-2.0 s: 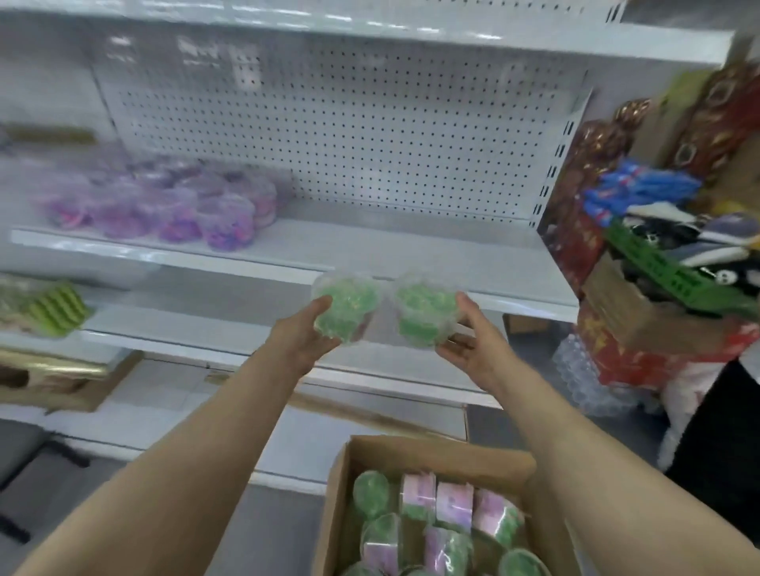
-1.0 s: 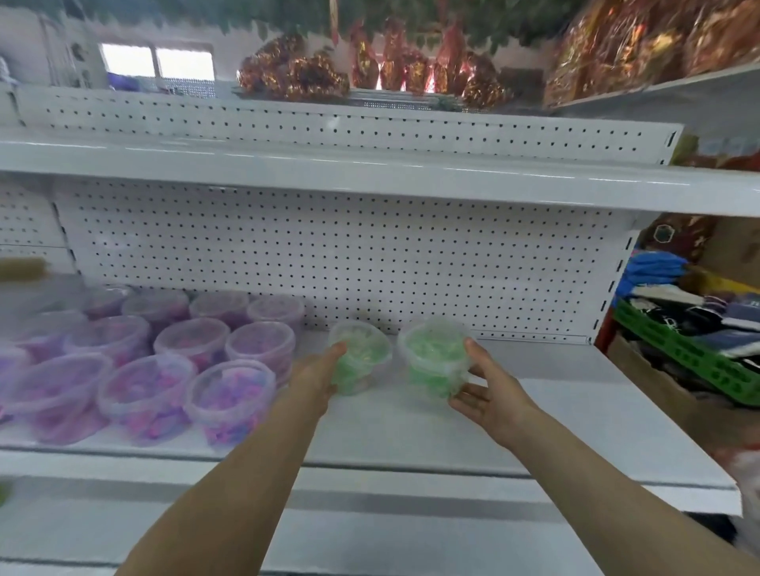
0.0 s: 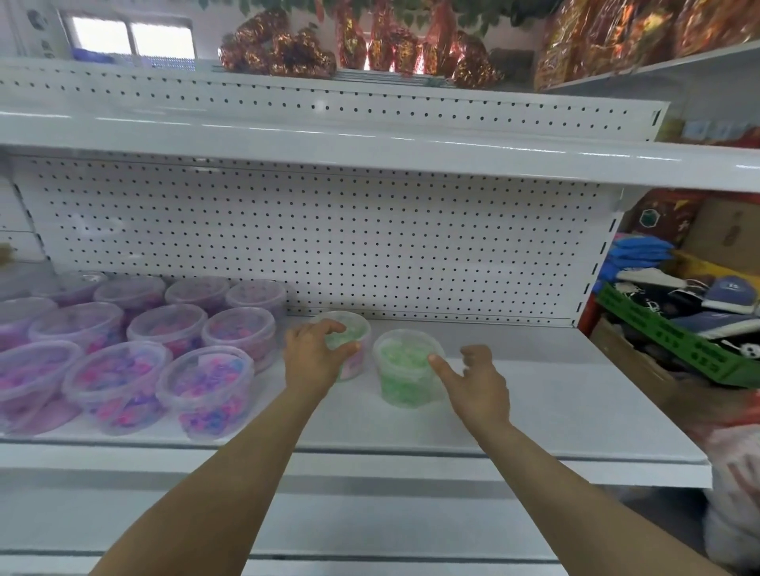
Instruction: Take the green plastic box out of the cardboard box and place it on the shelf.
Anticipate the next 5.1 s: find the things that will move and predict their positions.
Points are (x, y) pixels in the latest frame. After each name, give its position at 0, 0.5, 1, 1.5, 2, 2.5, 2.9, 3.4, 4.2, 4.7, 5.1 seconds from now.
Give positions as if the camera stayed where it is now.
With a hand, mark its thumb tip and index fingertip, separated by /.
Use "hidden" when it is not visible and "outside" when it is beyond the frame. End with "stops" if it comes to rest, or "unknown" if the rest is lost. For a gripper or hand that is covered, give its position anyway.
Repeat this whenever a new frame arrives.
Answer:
clear tub of green pods: (344, 342) (339, 336) (326, 313) (326, 309) (316, 306) stops
clear tub of green pods: (407, 367) (394, 352) (372, 320) (370, 311) stops
left hand: (358, 344)/(343, 331) (344, 337)/(335, 320) (311, 309)/(319, 299) (311, 307)/(316, 293) (420, 326)/(383, 309) (655, 533)/(568, 486) outside outside outside outside outside
right hand: (431, 354)/(460, 350) (389, 357)/(403, 342) (365, 318)/(384, 305) (364, 310)/(386, 291) (458, 330)/(471, 301) (718, 527)/(694, 456) outside/(678, 569) outside outside outside outside

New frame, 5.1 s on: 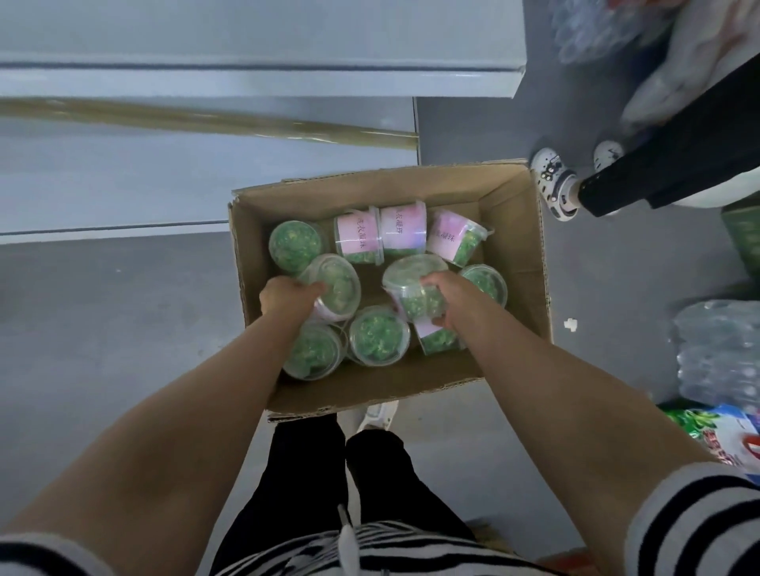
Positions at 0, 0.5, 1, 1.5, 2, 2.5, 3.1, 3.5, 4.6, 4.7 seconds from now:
clear tub of green pods: (331, 287) (323, 233) hidden hidden hidden hidden hidden hidden hidden hidden
clear tub of green pods: (416, 286) (444, 242) outside hidden hidden hidden hidden hidden hidden hidden
left hand: (326, 281)/(309, 298) (306, 240)/(296, 250) unknown
right hand: (413, 280)/(425, 285) (463, 246)/(468, 237) unknown

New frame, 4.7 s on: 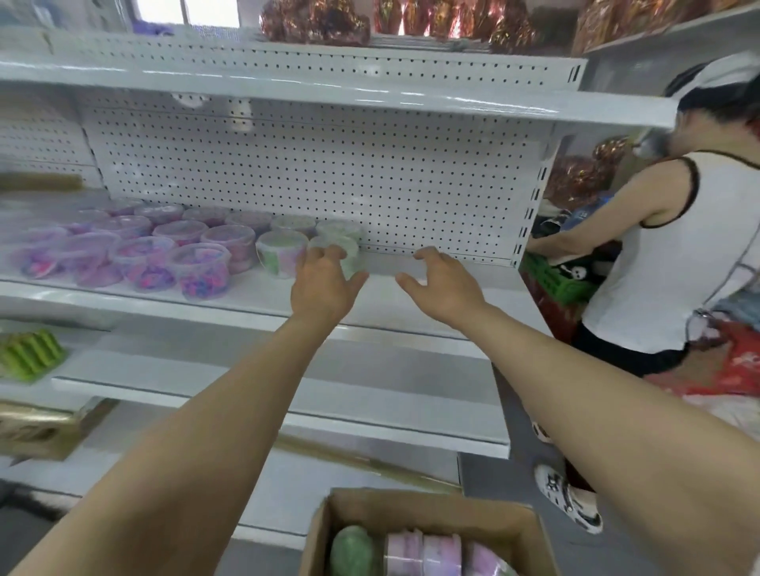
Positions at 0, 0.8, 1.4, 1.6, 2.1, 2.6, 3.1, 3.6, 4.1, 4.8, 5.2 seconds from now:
clear tub of green pods: outside outside outside outside outside outside (365, 558) (314, 391) (255, 276) stops
clear tub of green pods: hidden outside outside outside outside outside (446, 564) (409, 409) (337, 296) (325, 286) (320, 282)
left hand: (366, 272)/(344, 256) (409, 553)/(382, 539) outside outside outside outside (352, 571)/outside (297, 400)/(299, 414) (242, 270)/(238, 284) (253, 268)/(233, 272) (269, 281)/(253, 271)
right hand: (400, 272)/(417, 252) (475, 543)/(481, 533) outside outside outside outside (463, 557)/(469, 563) (439, 399)/(436, 420) (361, 285)/(366, 312) (338, 272)/(351, 297) (333, 264)/(343, 297)

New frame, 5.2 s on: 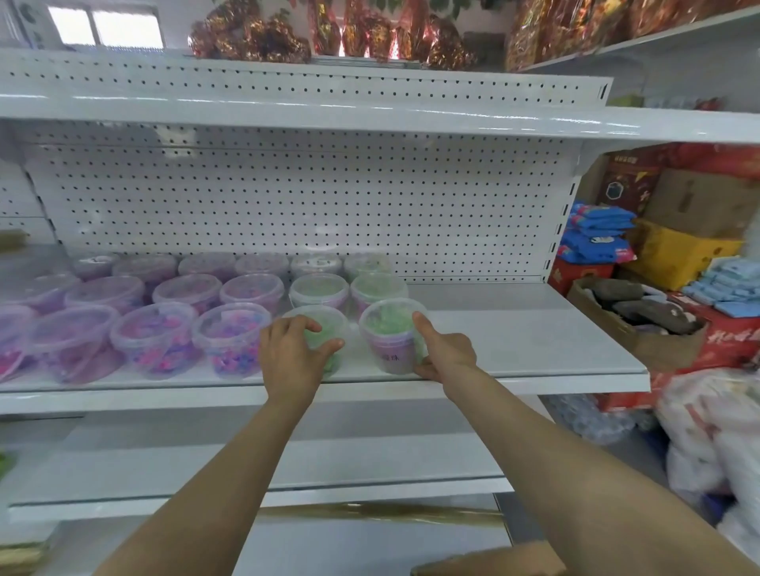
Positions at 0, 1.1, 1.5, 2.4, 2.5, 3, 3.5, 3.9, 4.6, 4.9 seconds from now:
clear tub of green pods: outside outside outside outside outside outside outside outside outside (525, 519)
clear tub of green pods: outside outside outside outside outside outside outside outside outside (643, 528)
left hand: (340, 342)/(316, 331) (467, 347)/(429, 320) (584, 405)/(533, 386) outside outside outside outside outside outside (543, 521)/(542, 537)
right hand: (414, 312)/(424, 348) (507, 353)/(511, 307) (638, 405)/(624, 360) outside outside outside outside outside outside (665, 514)/(648, 522)

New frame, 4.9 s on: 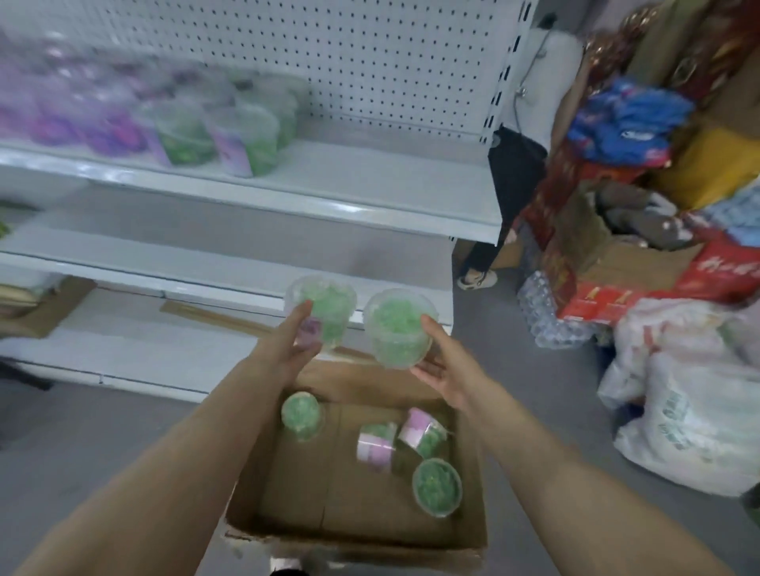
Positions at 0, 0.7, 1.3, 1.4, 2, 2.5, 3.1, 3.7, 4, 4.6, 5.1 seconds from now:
clear tub of green pods: (321, 311) (311, 151) (313, 154) (315, 153) (325, 147) (321, 141) (323, 139) (329, 137) (333, 122) (337, 99) (339, 97)
clear tub of green pods: (399, 328) (397, 170) (387, 161) (383, 161) (383, 156) (389, 158) (387, 161) (386, 152) (385, 137) (378, 110) (377, 107)
left hand: (314, 304)/(314, 317) (310, 138)/(309, 161) (301, 125)/(305, 172) (301, 125)/(304, 169) (321, 130)/(332, 161) (311, 110)/(293, 121) (332, 132)/(320, 123) (336, 142)/(325, 127) (342, 127)/(330, 113) (343, 100)/(329, 88) (344, 100)/(328, 88)
right hand: (420, 320)/(420, 332) (429, 156)/(421, 185) (414, 145)/(408, 175) (411, 145)/(406, 177) (411, 140)/(406, 170) (407, 137)/(409, 175) (377, 161)/(394, 147) (376, 149)/(391, 139) (376, 134)/(390, 125) (372, 108)/(387, 99) (375, 105)/(387, 96)

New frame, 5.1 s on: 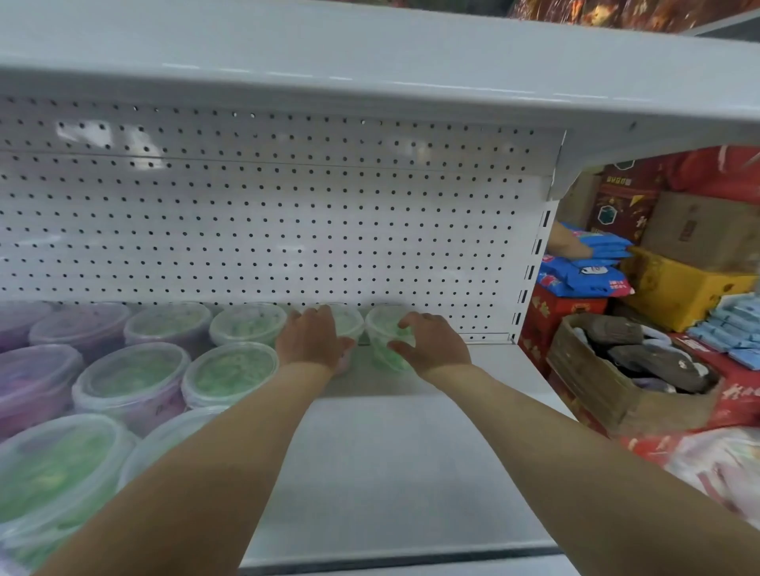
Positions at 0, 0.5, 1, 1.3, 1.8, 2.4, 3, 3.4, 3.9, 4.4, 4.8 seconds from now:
left hand: (347, 338)/(323, 324) (384, 320)/(339, 301) (543, 442)/(430, 390) outside outside outside outside outside outside outside outside
right hand: (393, 339)/(402, 321) (433, 316)/(445, 287) (643, 455)/(627, 368) outside/(758, 565) outside outside outside outside outside outside outside

